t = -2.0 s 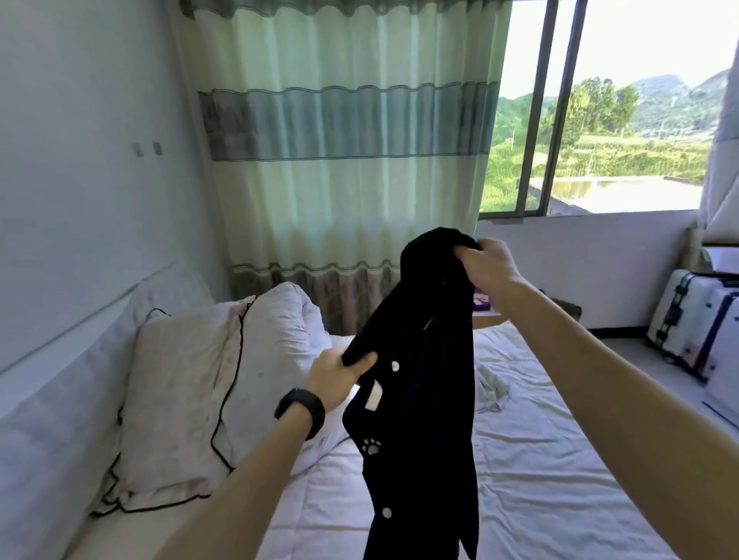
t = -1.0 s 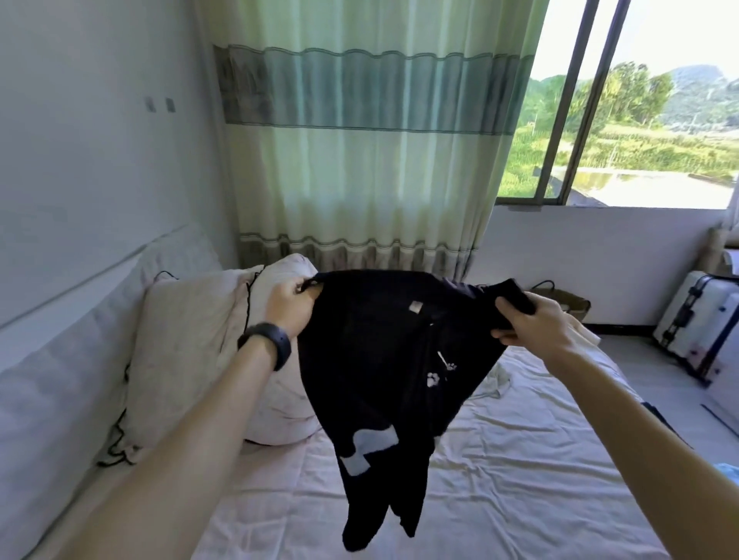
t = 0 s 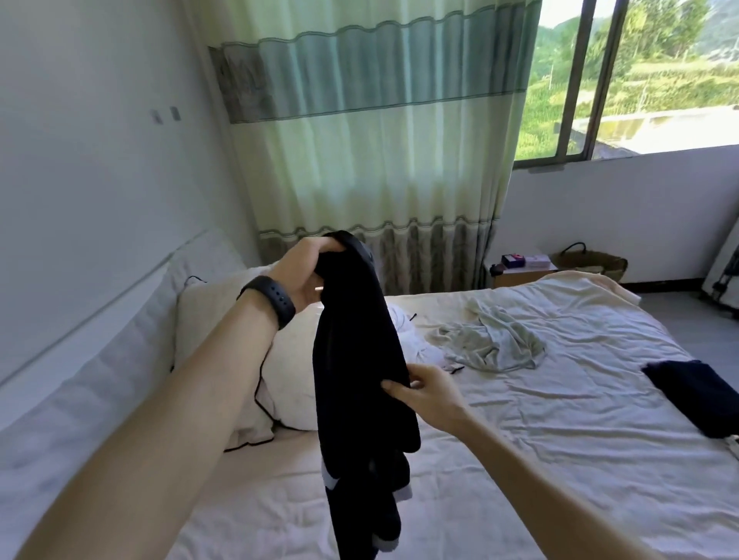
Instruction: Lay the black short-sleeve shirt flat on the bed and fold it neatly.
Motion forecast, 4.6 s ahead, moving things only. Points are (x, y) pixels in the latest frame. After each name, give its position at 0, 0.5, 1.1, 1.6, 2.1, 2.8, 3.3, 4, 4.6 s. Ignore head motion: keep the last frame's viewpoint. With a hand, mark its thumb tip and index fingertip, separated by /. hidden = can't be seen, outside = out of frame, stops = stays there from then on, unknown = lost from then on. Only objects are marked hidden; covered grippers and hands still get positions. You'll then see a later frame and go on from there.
black short-sleeve shirt: (363, 387) (386, 438) (402, 505) (373, 439) (398, 463) (551, 505) (508, 535) outside outside
left hand: (346, 247)/(348, 255) (299, 368)/(305, 376) (338, 450)/(339, 437) (302, 347)/(293, 365) (267, 380)/(243, 405) (498, 528)/(501, 516) (371, 431)/(381, 430) outside (316, 426)/(294, 443)
right hand: (383, 383)/(384, 381) (462, 352)/(464, 357) (442, 453)/(447, 412) (452, 379)/(457, 402) (477, 361)/(490, 384) (555, 377)/(560, 408) (704, 432)/(714, 452) outside (478, 401)/(499, 424)

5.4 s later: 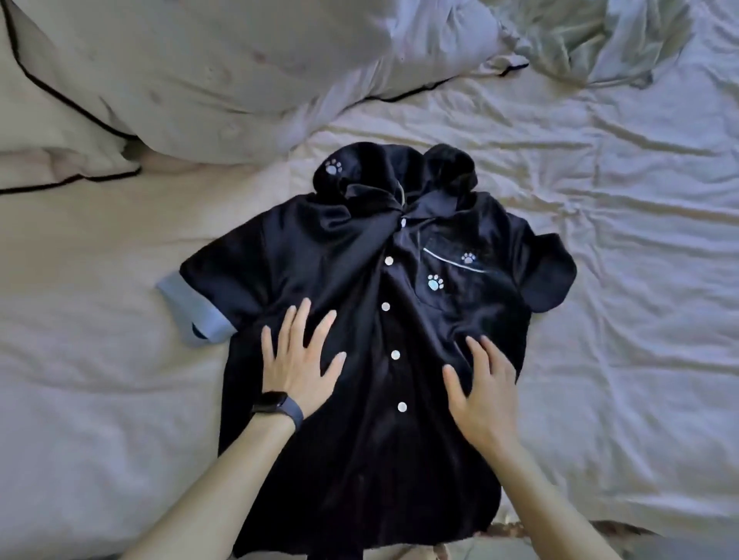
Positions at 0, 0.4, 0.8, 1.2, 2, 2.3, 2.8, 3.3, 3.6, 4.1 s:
black short-sleeve shirt: (381, 346) (382, 348) (396, 377) (392, 379) (389, 366) (389, 366) (389, 366) (389, 366) (391, 350) (395, 341)
left hand: (339, 355)/(326, 315) (273, 504)/(220, 497) (216, 556)/outside outside/(206, 543) outside/(331, 528) (346, 511)/(345, 469) (362, 401)/(346, 347) (350, 320)/(328, 287) (369, 200)/(342, 190) (343, 170)/(327, 191)
right hand: (449, 370)/(473, 345) (462, 519)/(481, 513) (574, 552)/outside outside/(552, 554) outside/(440, 508) (431, 528)/(439, 489) (408, 396)/(429, 358) (447, 337)/(456, 323) (426, 198)/(452, 191) (472, 192)/(479, 218)

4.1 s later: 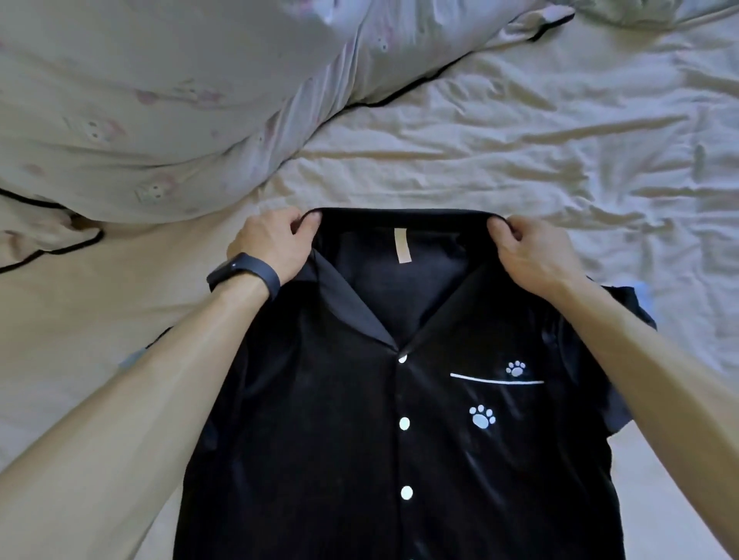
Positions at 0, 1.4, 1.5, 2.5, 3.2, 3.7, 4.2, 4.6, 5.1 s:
black short-sleeve shirt: (402, 421) (399, 435) (399, 435) (491, 443) (515, 447) (500, 442) (422, 424) (422, 424) (353, 450)
left hand: (314, 209)/(300, 236) (390, 418)/(377, 357) (388, 419)/(372, 356) (652, 332)/(640, 279) (700, 311)/(690, 292) outside/(711, 304) (538, 400)/(523, 347) (370, 516)/(360, 452) (150, 384)/(154, 402)
right hand: (495, 215)/(508, 250) (439, 409)/(462, 359) (452, 435)/(470, 381) (722, 404)/(693, 429) (693, 404)/(669, 402) (713, 416)/(704, 427) (568, 433)/(586, 393) (468, 452)/(481, 397) (230, 424)/(253, 379)

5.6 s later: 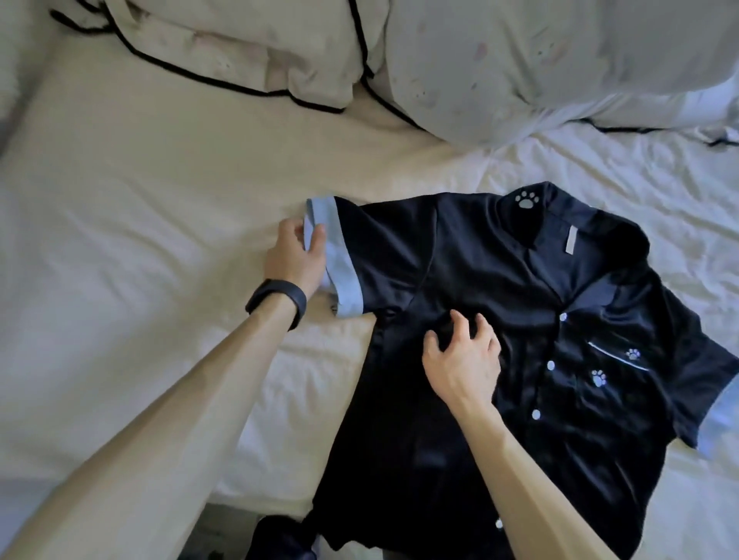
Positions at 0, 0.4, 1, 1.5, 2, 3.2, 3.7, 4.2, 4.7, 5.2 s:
black short-sleeve shirt: (520, 375) (498, 377) (475, 371) (492, 372) (510, 385) (503, 388) (503, 388) (503, 388) (540, 385) (571, 397)
left hand: (321, 227)/(307, 228) (372, 306)/(336, 288) (347, 293)/(330, 289) (327, 299)/(301, 281) (362, 499)/(325, 472) (394, 527)/(398, 475) (473, 505)/(483, 459) (631, 424)/(631, 386) (730, 367)/(733, 353) outside/(736, 366)
right hand: (432, 331)/(456, 309) (352, 232)/(345, 194) (336, 193)/(340, 175) (416, 415)/(428, 393) (475, 534)/(496, 513) outside/(520, 540) outside/(535, 509) (726, 452)/(707, 459) (691, 438)/(682, 435) (707, 439)/(712, 448)

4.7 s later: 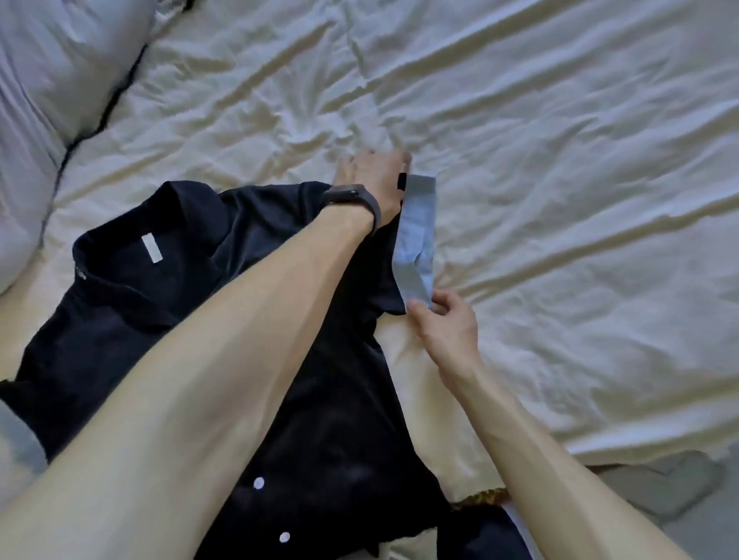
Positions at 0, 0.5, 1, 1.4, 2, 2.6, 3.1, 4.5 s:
black short-sleeve shirt: (248, 375) (256, 374) (241, 393) (233, 391) (234, 386) (226, 385) (231, 379) (94, 472)
left hand: (400, 184)/(405, 158) (428, 170)/(423, 166) (219, 290)/(234, 290) (250, 249)/(227, 229) (291, 199)/(289, 198) (295, 337)/(261, 303) (307, 342)/(277, 310) (31, 447)/(37, 446)
right hand: (410, 299)/(416, 295) (421, 287)/(436, 290) (295, 375)/(289, 364) (319, 339)/(327, 351) (340, 327)/(345, 344) (303, 346)/(315, 359) (263, 293)/(253, 246) outside/(3, 390)

